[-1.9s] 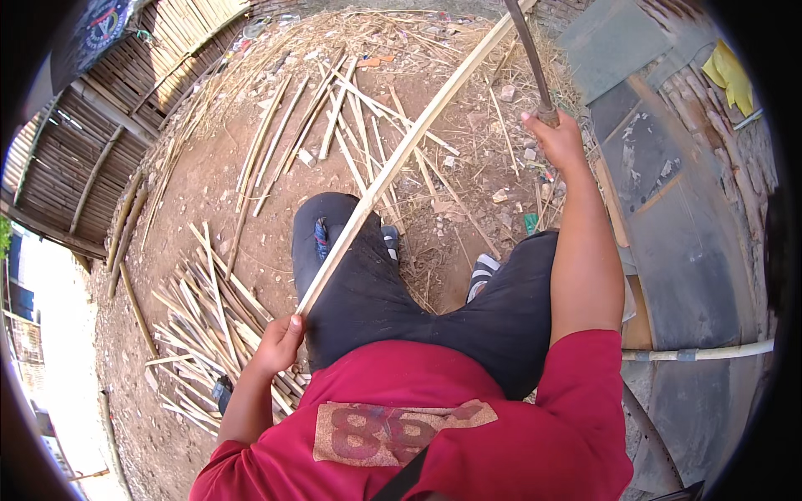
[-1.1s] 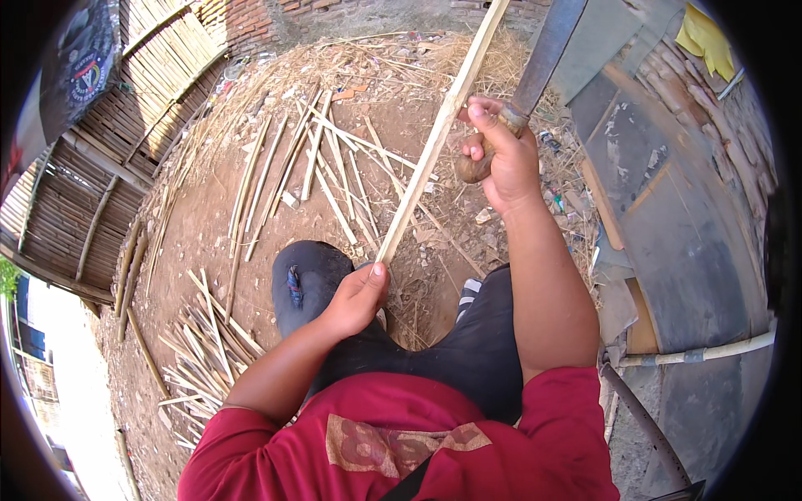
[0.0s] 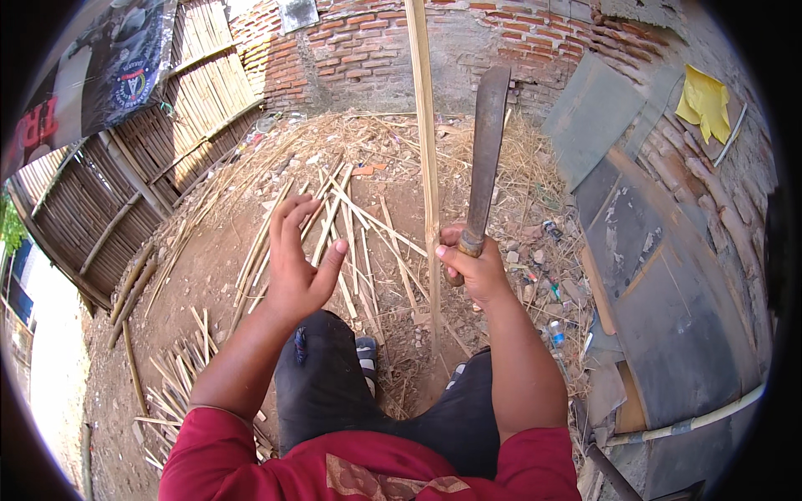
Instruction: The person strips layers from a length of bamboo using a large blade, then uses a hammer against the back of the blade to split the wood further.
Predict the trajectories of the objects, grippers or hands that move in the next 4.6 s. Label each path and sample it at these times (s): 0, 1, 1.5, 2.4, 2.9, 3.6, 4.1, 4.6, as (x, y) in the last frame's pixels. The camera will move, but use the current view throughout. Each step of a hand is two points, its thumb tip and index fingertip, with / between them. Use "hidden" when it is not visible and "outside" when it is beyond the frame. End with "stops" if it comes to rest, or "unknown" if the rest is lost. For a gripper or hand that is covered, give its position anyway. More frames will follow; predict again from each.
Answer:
long pale bamboo strip: (429, 169) (330, 308) (355, 310) (361, 316) (364, 302) (354, 309) (361, 323) (358, 317)
machete with wooden handle: (484, 173) (391, 240) (347, 325) (388, 233) (361, 291) (392, 231) (410, 230) (425, 215)
left hand: (340, 241)/(315, 202) (221, 332)/(213, 326) (275, 420)/(265, 434) (274, 415)/(260, 424) (275, 419)/(264, 429) (267, 417)/(257, 429) (259, 415)/(244, 422) (261, 420)/(249, 430)
right hand: (438, 250)/(438, 236) (444, 271)/(449, 250) (407, 326)/(408, 307) (424, 279)/(432, 267) (422, 294)/(426, 280) (432, 277)/(437, 264) (444, 276)/(455, 255) (454, 269)/(459, 255)

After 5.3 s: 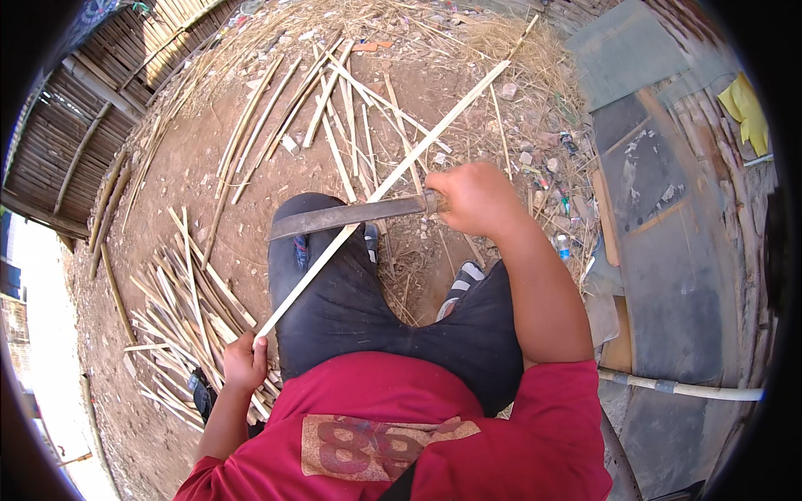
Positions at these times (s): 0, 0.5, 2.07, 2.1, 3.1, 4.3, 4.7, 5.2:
long pale bamboo strip: (378, 194) (374, 190) (364, 201) (364, 201) (373, 207) (361, 206) (362, 210) (358, 201)
machete with wooden handle: (363, 212) (364, 209) (472, 114) (475, 111) (406, 138) (444, 107) (484, 93) (454, 91)
left hand: (264, 337)/(254, 352) (263, 338)/(256, 354) (250, 347)/(241, 359) (250, 347)/(241, 359) (254, 345)/(243, 347) (241, 350)/(239, 335) stops
right hand: (446, 206)/(436, 184) (443, 188)/(444, 167) (502, 169)/(516, 148) (505, 164)/(521, 145) (477, 171)/(481, 145) (481, 165)/(487, 144) (501, 156)/(507, 149) (476, 159)/(486, 144)

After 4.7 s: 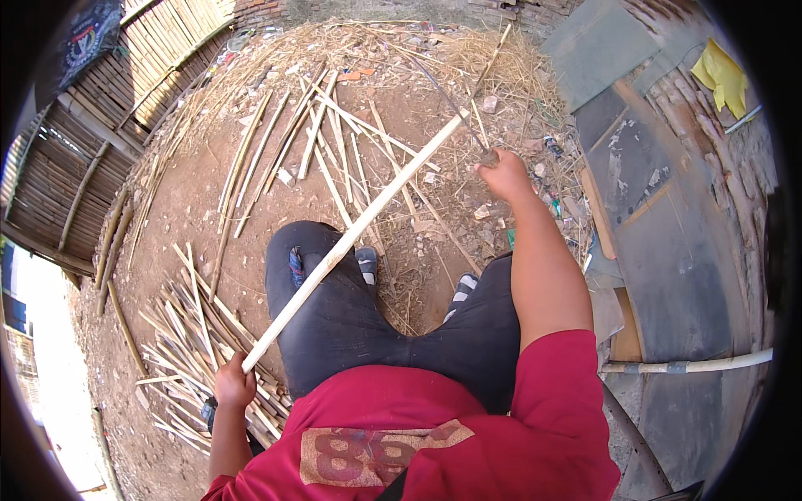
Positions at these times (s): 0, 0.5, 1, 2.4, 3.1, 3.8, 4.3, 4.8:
long pale bamboo strip: (355, 232) (350, 224) (355, 208) (367, 221) (364, 203) (364, 201) (385, 201) (380, 206)
machete with wooden handle: (455, 106) (426, 109) (379, 154) (442, 115) (431, 117) (432, 120) (523, 87) (476, 95)
left hand: (246, 372)/(244, 358) (249, 373)/(248, 361) (264, 368)/(264, 368) (274, 362)/(272, 362) (281, 359)/(281, 360) (280, 357)/(280, 359) (271, 361)/(274, 355) (271, 363)/(274, 353)
right hand: (478, 165)/(483, 157) (453, 171)/(463, 155) (441, 189)/(442, 166) (455, 175)/(465, 164) (455, 172)/(467, 165) (461, 188)/(469, 177) (507, 148)/(514, 145) (482, 169)/(491, 163)

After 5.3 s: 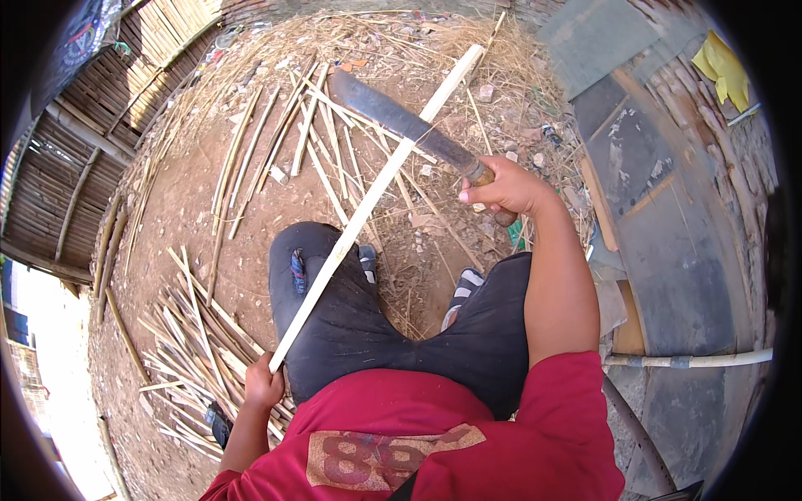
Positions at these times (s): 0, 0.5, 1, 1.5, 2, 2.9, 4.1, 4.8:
long pale bamboo strip: (368, 203) (365, 200) (359, 200) (356, 204) (352, 208) (365, 206) (360, 209) (353, 215)
machete with wooden handle: (417, 132) (399, 156) (414, 126) (435, 109) (365, 175) (352, 212) (394, 114) (328, 234)
right hand: (462, 200)/(467, 186) (455, 207)/(458, 190) (456, 190)/(462, 178) (460, 177)/(470, 169) (434, 199)/(436, 177) (433, 207)/(428, 185) (445, 167)/(453, 153) (405, 226)/(393, 206)

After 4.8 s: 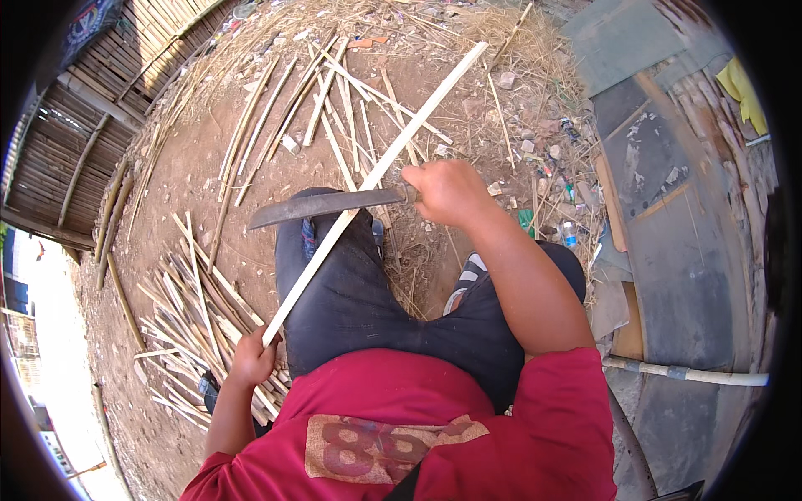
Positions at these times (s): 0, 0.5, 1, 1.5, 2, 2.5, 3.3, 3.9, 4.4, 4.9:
long pale bamboo strip: (367, 187) (360, 190) (373, 199) (371, 186) (369, 185) (369, 184) (364, 179) (363, 173) (365, 203) (352, 207)
machete with wooden handle: (341, 202) (350, 187) (406, 128) (401, 101) (469, 69) (377, 148) (374, 148) (359, 146) (383, 167) (405, 124)
left hand: (271, 342)/(277, 337) (276, 343)/(277, 354) (269, 343)/(272, 338) (266, 341)/(268, 327) (277, 339)/(272, 332) (279, 339)/(275, 357) (279, 329)/(278, 345) (277, 332)/(277, 352) (263, 351)/(259, 365) (255, 351)/(253, 364)
right hand: (421, 201)/(411, 179) (421, 193)/(421, 177) (461, 178)/(463, 166) (460, 160)/(464, 146) (499, 137)/(514, 122) (452, 180)/(449, 162) (446, 177)/(448, 164) (436, 169)/(432, 150) (459, 177)/(452, 159) (464, 164)/(467, 149)

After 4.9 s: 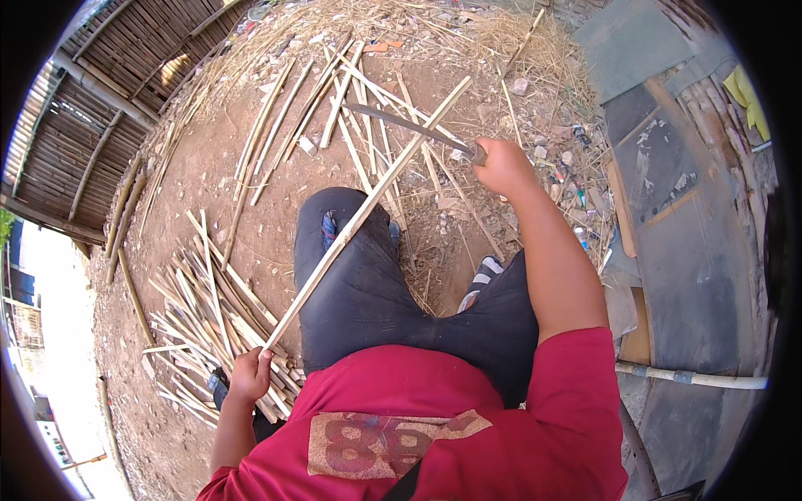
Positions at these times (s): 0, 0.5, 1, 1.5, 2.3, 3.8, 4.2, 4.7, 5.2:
long pale bamboo strip: (365, 209) (359, 202) (358, 203) (360, 201) (372, 220) (406, 149) (396, 156) (380, 134) (376, 148)
machete with wooden handle: (417, 128) (420, 121) (427, 105) (426, 108) (549, 88) (381, 159) (369, 181) (417, 101) (447, 83)
left hand: (269, 351)/(265, 364) (266, 353)/(261, 366) (266, 354)/(261, 368) (262, 353)/(258, 364) (258, 356)/(252, 368) (293, 303)/(282, 319) (289, 303)/(278, 318) (272, 296)/(263, 305) (267, 315)/(258, 332)
right hand: (475, 167)/(477, 153) (481, 164)/(484, 153) (486, 152)/(488, 137) (487, 152)/(487, 133) (537, 137)/(542, 134) (470, 171)/(464, 151) (462, 182)/(455, 165) (477, 150)/(480, 137) (497, 144)/(499, 129)

